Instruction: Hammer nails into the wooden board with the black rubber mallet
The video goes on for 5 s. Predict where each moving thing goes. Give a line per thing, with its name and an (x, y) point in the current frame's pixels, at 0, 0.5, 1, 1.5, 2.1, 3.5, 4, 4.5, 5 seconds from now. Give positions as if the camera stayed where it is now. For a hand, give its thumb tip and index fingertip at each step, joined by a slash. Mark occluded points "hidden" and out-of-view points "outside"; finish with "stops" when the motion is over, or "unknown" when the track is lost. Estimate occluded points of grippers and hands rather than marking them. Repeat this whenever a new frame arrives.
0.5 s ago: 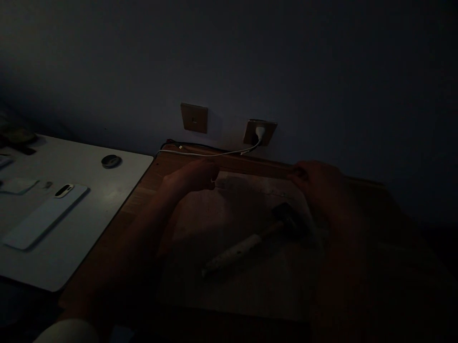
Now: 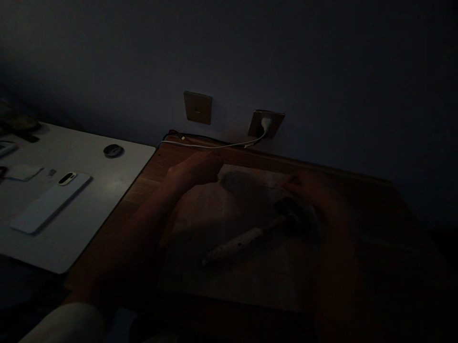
left hand: (213, 176)/(214, 176) (224, 181)/(226, 183) (237, 192)/(235, 197) (235, 191)/(231, 196) (238, 194)/(235, 197) (227, 173)/(228, 175) (230, 192)/(233, 197) (231, 196)/(233, 199) (227, 179)/(230, 177)
right hand: (282, 184)/(288, 188) (286, 185)/(284, 184) (255, 197)/(243, 190) (255, 196)/(244, 192) (258, 198)/(245, 197) (260, 191)/(253, 190) (259, 196)/(251, 196) (256, 198)/(249, 195) (264, 180)/(262, 183)

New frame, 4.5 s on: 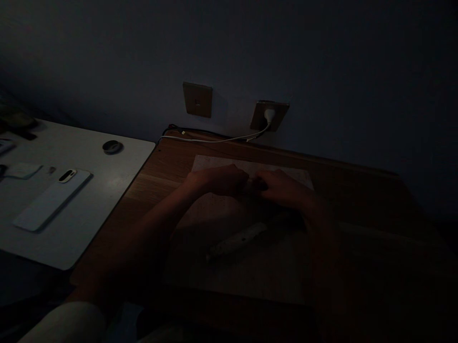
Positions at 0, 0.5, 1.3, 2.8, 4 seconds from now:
left hand: (234, 191)/(236, 193) (229, 174)/(232, 171) (232, 171)/(228, 174) (240, 174)/(246, 178) (235, 172)/(231, 165)
right hand: (259, 192)/(252, 189) (267, 174)/(265, 177) (264, 185)/(254, 185) (267, 184)/(257, 185) (283, 172)/(281, 173)

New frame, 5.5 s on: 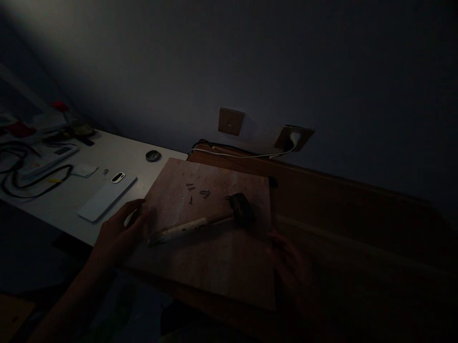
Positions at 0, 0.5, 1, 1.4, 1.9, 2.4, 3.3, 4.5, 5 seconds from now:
wooden board: (209, 227) (224, 233) (273, 255) stops
black rubber mallet: (208, 221) (208, 221) (208, 221) (208, 221) (296, 262) (290, 249) (211, 205) (211, 206) (217, 205)
left hand: (147, 210)/(146, 204) (166, 218)/(161, 211) (208, 242)/(210, 235) (207, 240)/(213, 233) (256, 273)/(264, 261) (258, 265)/(267, 253) (196, 229)/(191, 235) (196, 229)/(193, 237) (205, 226)/(201, 233)
right hand: (266, 245)/(264, 237) (289, 250)/(287, 244) (370, 284)/(365, 281) (348, 292)/(338, 286) (301, 262)/(291, 246) (370, 288)/(359, 295) (263, 219)/(263, 220) (249, 197)/(239, 198) (242, 198)/(242, 184)

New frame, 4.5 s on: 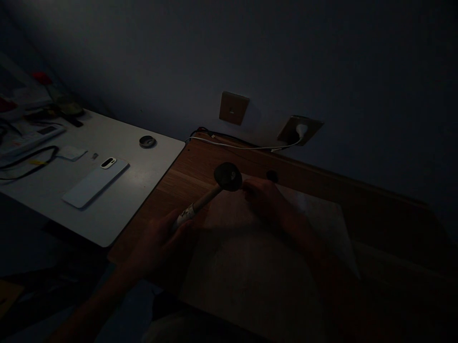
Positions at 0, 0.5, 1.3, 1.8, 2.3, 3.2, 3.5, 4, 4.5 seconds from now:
black rubber mallet: (208, 198) (214, 197) (216, 196) (210, 197) (210, 197) (231, 196) (224, 191) (223, 193) (235, 194)
left hand: (190, 221)/(187, 229) (200, 219)/(195, 225) (205, 218)/(198, 222) (198, 217)/(192, 221) (196, 218)/(192, 223) (214, 215)/(205, 218) (215, 213)/(204, 219) (211, 216)/(201, 223) (218, 215)/(208, 220)
right hand: (247, 190)/(237, 192) (241, 191)/(241, 177) (267, 218)/(261, 217) (261, 192)/(255, 187) (254, 192)/(244, 186) (273, 212)/(265, 205) (268, 212)/(260, 208) (265, 195)/(260, 195) (259, 197)/(259, 186)

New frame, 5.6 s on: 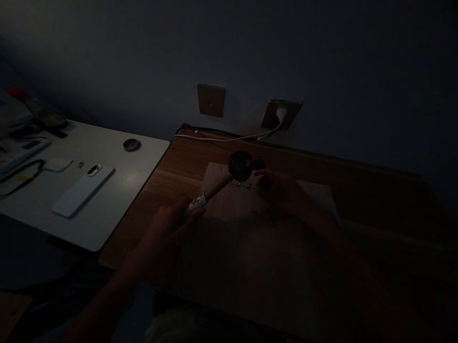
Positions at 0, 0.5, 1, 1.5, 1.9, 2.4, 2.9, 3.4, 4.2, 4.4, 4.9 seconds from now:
black rubber mallet: (217, 188) (219, 191) (226, 190) (230, 191) (229, 191) (236, 191) (237, 189) (237, 188) (241, 190) (242, 192) (257, 201)
small metal nail: (257, 175) (258, 184) (260, 185) hidden hidden hidden (258, 187) stops
left hand: (203, 209)/(194, 218) (202, 211)/(197, 219) (209, 210)/(199, 219) (213, 211)/(203, 218) (212, 212)/(201, 219) (218, 210)/(207, 216) (222, 210)/(211, 216) (224, 209)/(215, 216) (224, 211)/(216, 217) (226, 213)/(217, 218) (236, 218)/(225, 221)
right hand: (260, 189)/(251, 178) (259, 189)/(252, 176) (258, 187)/(252, 176) (259, 186)/(252, 180) (256, 187)/(252, 174) (258, 188)/(255, 176) (272, 207)/(261, 200) (273, 191)/(268, 190) (269, 190)/(265, 187) (268, 190)/(265, 185) (290, 202)/(290, 181)

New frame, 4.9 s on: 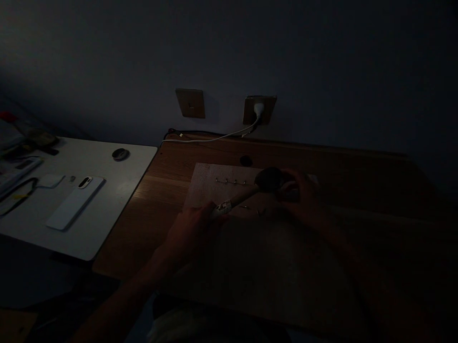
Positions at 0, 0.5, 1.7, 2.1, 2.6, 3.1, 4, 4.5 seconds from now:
black rubber mallet: (243, 196) (224, 188) (243, 189) (247, 190) (231, 189) (233, 191) (237, 192) (265, 191)
left hand: (223, 215)/(215, 219) (212, 210)/(203, 220) (226, 209)/(216, 217) (228, 209)/(218, 215) (218, 208)/(208, 217) (218, 210)/(210, 217) (222, 211)/(213, 218) (244, 208)/(234, 213)
right hand: (275, 194)/(274, 174) (269, 215)/(251, 211) (266, 186)/(265, 178) (283, 195)/(281, 189) (271, 212)/(260, 215) (282, 189)/(275, 187) (282, 188)/(275, 186) (285, 189)/(289, 175)

